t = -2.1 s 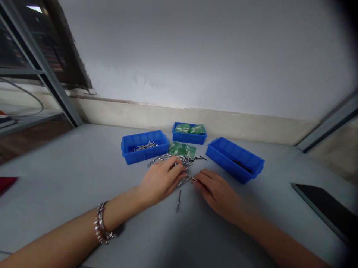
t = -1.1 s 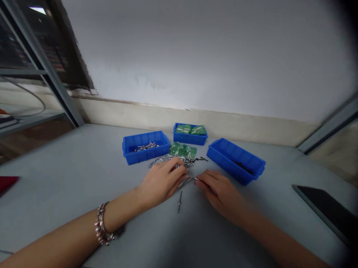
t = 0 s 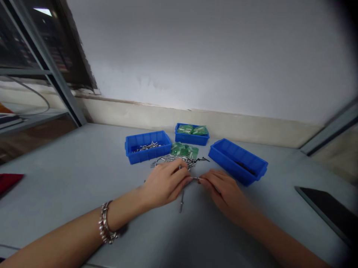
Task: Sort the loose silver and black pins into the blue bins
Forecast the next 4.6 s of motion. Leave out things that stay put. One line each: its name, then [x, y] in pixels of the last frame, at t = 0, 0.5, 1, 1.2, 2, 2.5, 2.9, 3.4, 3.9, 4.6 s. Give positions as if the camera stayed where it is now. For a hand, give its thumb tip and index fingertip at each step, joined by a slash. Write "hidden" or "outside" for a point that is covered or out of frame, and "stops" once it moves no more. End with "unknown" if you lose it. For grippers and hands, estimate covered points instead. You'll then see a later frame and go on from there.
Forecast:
silver pin: [195, 178] [196, 178] [195, 178] [196, 178] [197, 176] [196, 176] [196, 175] [194, 176] [160, 139] [159, 145]
left hand: [190, 178]/[188, 178] [190, 179]/[189, 179] [189, 178]/[189, 177] [189, 178]/[189, 177] [189, 176]/[188, 176] [188, 175]/[188, 174] [187, 174]/[188, 174] [187, 175]/[188, 174] [160, 140]/[157, 142] [156, 143]/[152, 147]
right hand: [202, 180]/[199, 188] [203, 179]/[201, 187] [200, 180]/[199, 188] [202, 178]/[200, 186] [203, 180]/[198, 179] [203, 178]/[199, 182] [202, 178]/[198, 181] [201, 179]/[197, 183] [202, 181]/[198, 183] [201, 186]/[195, 185]

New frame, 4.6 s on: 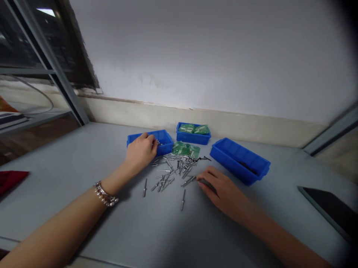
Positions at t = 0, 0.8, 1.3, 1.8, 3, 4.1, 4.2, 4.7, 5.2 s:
left hand: [157, 140]/[153, 144] [160, 142]/[157, 143] [185, 171]/[184, 171] [187, 180]/[184, 176] [185, 172]/[182, 172] [187, 173]/[182, 172] stops

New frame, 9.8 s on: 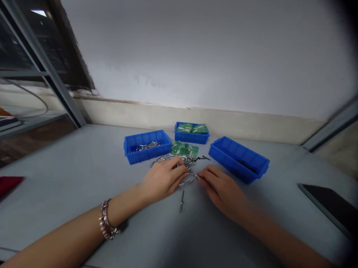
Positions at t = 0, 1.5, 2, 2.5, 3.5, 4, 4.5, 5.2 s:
silver pin: [194, 174] [195, 175] [194, 174] [193, 176] [194, 175] [194, 175] [193, 172] [155, 144]
left hand: [187, 174]/[186, 175] [187, 174]/[185, 175] [187, 175]/[187, 174] [186, 174]/[187, 174] [186, 174]/[185, 176] [187, 175]/[185, 176] [184, 170]/[183, 171] [151, 142]/[149, 145]

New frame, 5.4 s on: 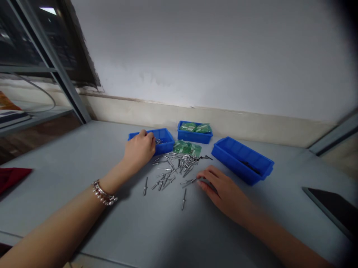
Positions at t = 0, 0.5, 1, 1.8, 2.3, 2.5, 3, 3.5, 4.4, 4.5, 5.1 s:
silver pin: [145, 187] hidden hidden [172, 197] [166, 207] stops
left hand: [154, 138]/[152, 140] [173, 164]/[175, 160] [180, 171]/[177, 166] [177, 168]/[178, 169] [178, 169]/[180, 170] stops
right hand: [202, 182]/[196, 180] [202, 183]/[196, 181] [202, 183]/[196, 183] [201, 183]/[197, 188] [200, 183]/[197, 187] [205, 177]/[199, 176] [207, 170]/[204, 159] [206, 169]/[204, 160] [205, 170]/[202, 157] [205, 170]/[201, 157] [207, 168]/[201, 162]

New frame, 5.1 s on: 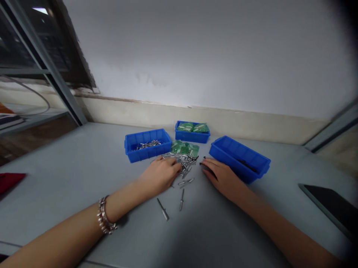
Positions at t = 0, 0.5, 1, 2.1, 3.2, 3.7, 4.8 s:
pair of black pins: [202, 162] [199, 168] [198, 173] [197, 178] stops
left hand: [177, 170]/[178, 172] [177, 171]/[178, 172] [189, 185]/[186, 179] [193, 180]/[189, 178] [193, 182]/[193, 176] stops
right hand: [204, 169]/[198, 163] [203, 172]/[197, 175] [200, 178]/[196, 181] [199, 182]/[194, 178] [198, 181]/[196, 181] stops

